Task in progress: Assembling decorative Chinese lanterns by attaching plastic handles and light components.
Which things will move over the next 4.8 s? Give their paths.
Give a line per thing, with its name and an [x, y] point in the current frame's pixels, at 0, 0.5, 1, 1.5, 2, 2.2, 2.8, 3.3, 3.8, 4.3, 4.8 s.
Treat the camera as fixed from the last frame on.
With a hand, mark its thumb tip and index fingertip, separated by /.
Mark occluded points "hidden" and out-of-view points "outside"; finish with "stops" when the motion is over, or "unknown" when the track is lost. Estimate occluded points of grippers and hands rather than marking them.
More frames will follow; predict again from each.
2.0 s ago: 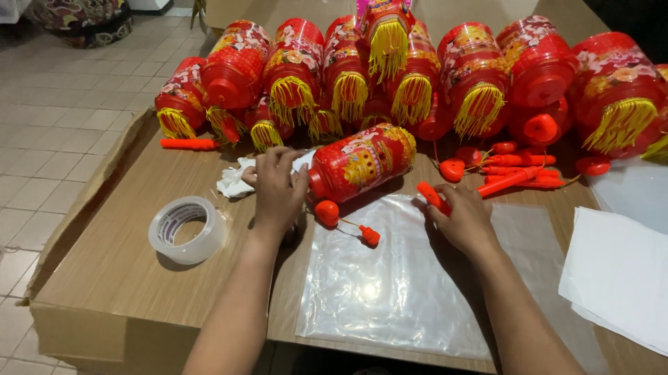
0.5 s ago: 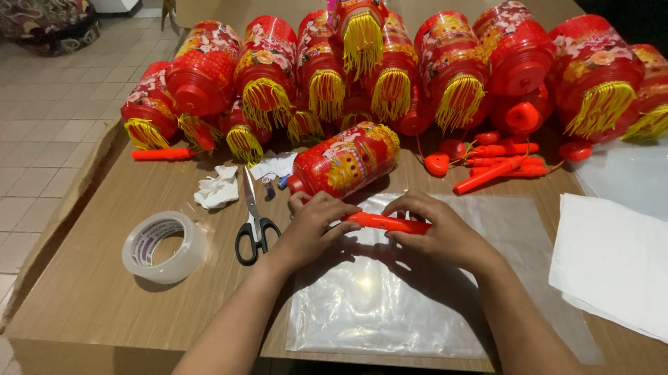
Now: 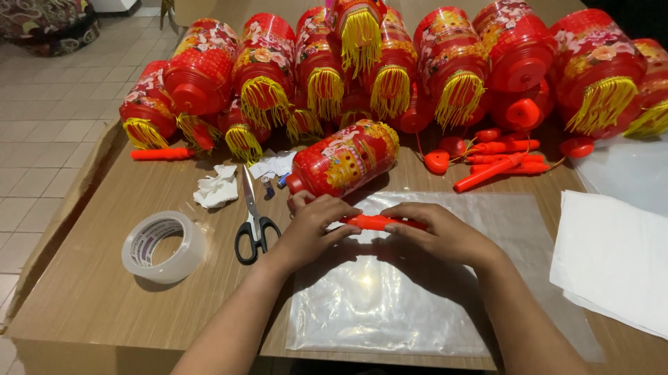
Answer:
red floral lantern with yellow tassel: [345, 159] [345, 159] [345, 159] [345, 159] [345, 159] [345, 159] [345, 159] [345, 159] [345, 159] [345, 159] [362, 175]
red plastic handle stick: [383, 223] [383, 219] [378, 213] [380, 214] [386, 211] [387, 212] [387, 208] [381, 198] [391, 197] [407, 207] [411, 191]
red plastic heart on a string: hidden hidden hidden hidden hidden hidden hidden hidden hidden [325, 231] [395, 253]
left hand: [359, 230]/[360, 213] [355, 227]/[356, 208] [352, 223]/[353, 204] [352, 223]/[352, 203] [352, 222]/[350, 203] [351, 221]/[350, 205] [355, 223]/[358, 199] [355, 221]/[351, 197] [356, 223]/[359, 206] [348, 226]/[342, 197] [236, 192]/[224, 185]
right hand: [389, 228]/[378, 218] [392, 229]/[389, 219] [398, 207]/[393, 218] [402, 204]/[402, 215] [399, 212]/[396, 199] [399, 212]/[401, 208] [402, 190]/[404, 215] [402, 204]/[397, 207] [399, 193]/[404, 231] [392, 200]/[373, 211] [405, 190]/[406, 184]

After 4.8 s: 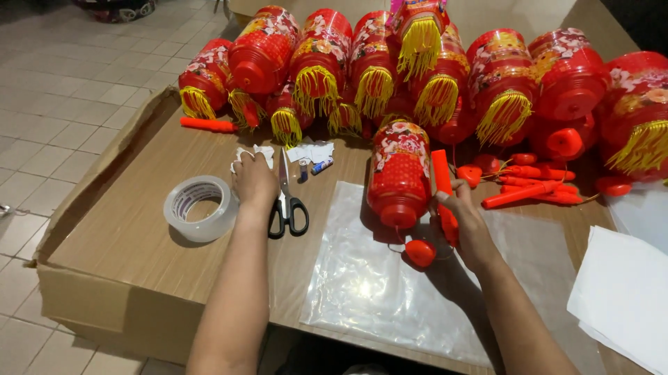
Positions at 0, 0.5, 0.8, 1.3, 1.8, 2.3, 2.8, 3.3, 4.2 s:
red floral lantern with yellow tassel: [400, 173] [404, 170] [405, 160] stops
red plastic handle stick: [445, 196] [418, 185] [384, 183] [406, 204] [401, 202] [405, 215] [400, 208] [402, 202] [399, 210]
red plastic heart on a string: [420, 252] [429, 242] hidden hidden hidden hidden hidden [429, 232] [429, 232]
crumpled white tissue: [254, 159] [311, 125] [410, 193] [388, 184] [362, 199] [391, 207] hidden hidden hidden
left hand: [271, 172]/[261, 164] [319, 156]/[321, 149] [404, 228]/[418, 205] [382, 201]/[386, 188] [362, 206]/[362, 194] [392, 219]/[389, 197] [378, 195]/[358, 208] [372, 187]/[359, 200] [374, 189]/[350, 209]
right hand: [440, 194]/[440, 189] [422, 211]/[426, 190] [414, 222]/[414, 196] [408, 218]/[409, 195] [408, 217]/[408, 192] [400, 228]/[403, 206] [404, 221]/[413, 202] [419, 203]/[424, 210] [416, 201]/[425, 224]

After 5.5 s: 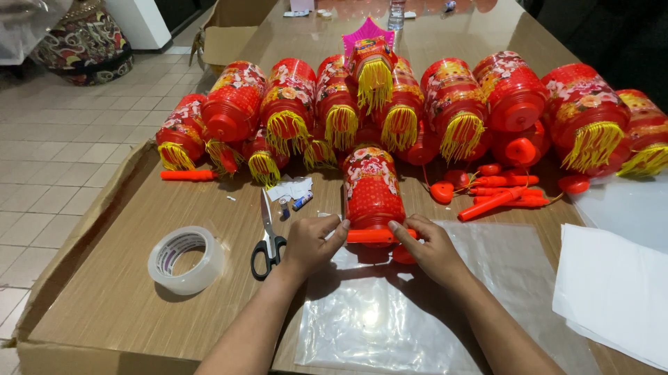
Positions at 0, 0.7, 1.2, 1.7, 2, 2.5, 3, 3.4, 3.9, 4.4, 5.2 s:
red plastic handle stick: [377, 236] [377, 236] [377, 237] [377, 237] [377, 231] [382, 234] [359, 246] [365, 238] [366, 237] [405, 208] [412, 211]
crumpled white tissue: hidden hidden hidden hidden hidden [361, 235] [322, 213] [326, 210] [328, 212] [379, 238] [368, 229]
left hand: [351, 221]/[331, 241] [351, 222]/[330, 241] [352, 222]/[331, 240] [351, 221]/[331, 241] [353, 221]/[342, 231] [366, 232]/[355, 237] [317, 207]/[324, 217] [319, 209]/[330, 215] [321, 211]/[330, 214] [388, 251]/[377, 228] [379, 240]/[364, 229]
right hand: [389, 226]/[402, 246] [390, 226]/[403, 245] [390, 226]/[402, 246] [390, 226]/[402, 245] [387, 232]/[397, 240] [381, 248]/[389, 224] [370, 262]/[374, 250] [371, 252]/[378, 241] [381, 250]/[375, 232] [394, 241]/[384, 215] [402, 228]/[386, 219]

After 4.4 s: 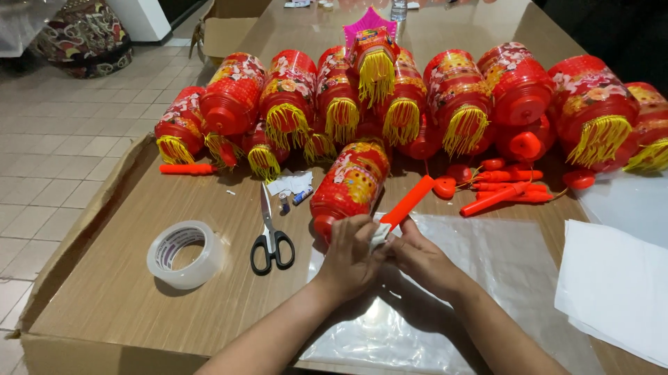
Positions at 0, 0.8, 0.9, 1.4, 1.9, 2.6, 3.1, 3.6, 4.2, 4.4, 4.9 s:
red plastic handle stick: [406, 204] [411, 206] [412, 208] [400, 218] [407, 225] [436, 207] [410, 238] [417, 217] stops
red plastic heart on a string: hidden hidden hidden hidden hidden [370, 252] [368, 264] [369, 265] [383, 236] [387, 226] [378, 225]
crumpled white tissue: [379, 234] [368, 225] [371, 226] [354, 219] [362, 228] [343, 216] [346, 215] [329, 207] [391, 240] [379, 231] [386, 226]
left hand: [388, 247]/[377, 224] [379, 236]/[364, 225] [382, 239]/[366, 226] [364, 222]/[351, 228] [374, 237]/[364, 226] [345, 219]/[348, 211] [347, 219]/[349, 214] [322, 214]/[330, 202] [383, 254]/[388, 240] [385, 249]/[392, 232] [376, 238]/[379, 223]
right hand: [394, 237]/[384, 210] [402, 224]/[387, 215] [403, 218]/[387, 216] [389, 230]/[385, 219] [395, 235]/[389, 214] [420, 198]/[412, 215] [395, 236]/[416, 261] [366, 276]/[376, 244] [381, 264]/[371, 230] [387, 256]/[376, 220] [374, 253]/[376, 217]

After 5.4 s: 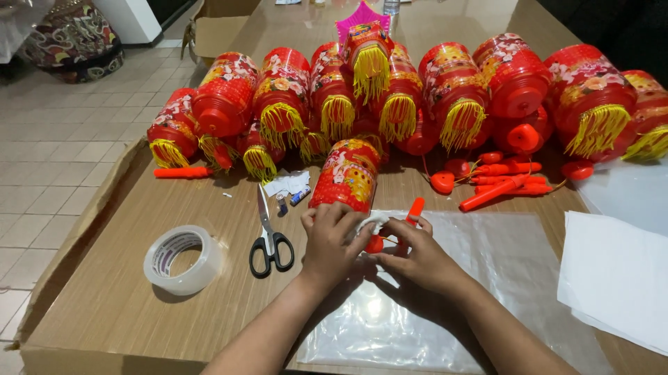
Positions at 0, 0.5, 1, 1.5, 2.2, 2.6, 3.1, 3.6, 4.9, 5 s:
red plastic heart on a string: [374, 243] [373, 234] [377, 228] [370, 249] stops
crumpled white tissue: [371, 223] [372, 215] [375, 220] [341, 208] [335, 199] [320, 195] [340, 207] [344, 211] stops
left hand: [373, 226]/[366, 220] [370, 225]/[366, 212] [369, 229]/[369, 217] [335, 205]/[335, 202] [327, 197]/[327, 196] [309, 191]/[309, 193] [332, 202]/[330, 205] [339, 208]/[337, 207] [345, 220]/[344, 211] [341, 219]/[341, 210]
right hand: [374, 261]/[373, 230] [375, 252]/[375, 219] [379, 248]/[379, 206] [370, 265]/[372, 227] [372, 240]/[358, 233] [389, 221]/[373, 222] [409, 209]/[392, 191] [394, 226]/[400, 224] [635, 266]/[633, 228] [581, 259]/[580, 221]

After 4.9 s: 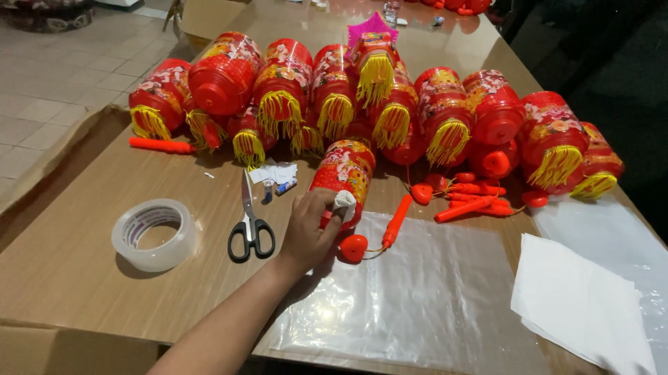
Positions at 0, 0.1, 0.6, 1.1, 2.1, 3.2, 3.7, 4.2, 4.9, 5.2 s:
red floral lantern with yellow tassel: [341, 182] [341, 182] [341, 182] [341, 182] [341, 182] [341, 182] [341, 182] [341, 182] [345, 202] [373, 207]
red plastic heart on a string: [353, 247] [353, 247] [355, 249] [366, 248] [376, 251] [363, 248] [362, 248] [373, 249] [387, 287] [398, 303]
crumpled white tissue: [343, 204] [341, 203] [348, 209] [366, 234] [381, 241] hidden hidden hidden [311, 183] [333, 198]
left hand: [338, 214]/[338, 205] [335, 213]/[335, 204] [340, 220]/[339, 212] [363, 236]/[364, 228] [373, 257]/[377, 236] [374, 250]/[354, 231] [376, 262]/[354, 240] [370, 258]/[348, 236] [333, 193]/[310, 187] [349, 206]/[334, 203]
right hand: [587, 280]/[587, 248] [544, 270]/[546, 238] [353, 266]/[355, 238] [362, 266]/[367, 235] [381, 256]/[381, 235] [364, 270]/[374, 225] [371, 264]/[377, 231] [367, 266]/[368, 244] [371, 258]/[381, 232] [365, 262]/[390, 202]

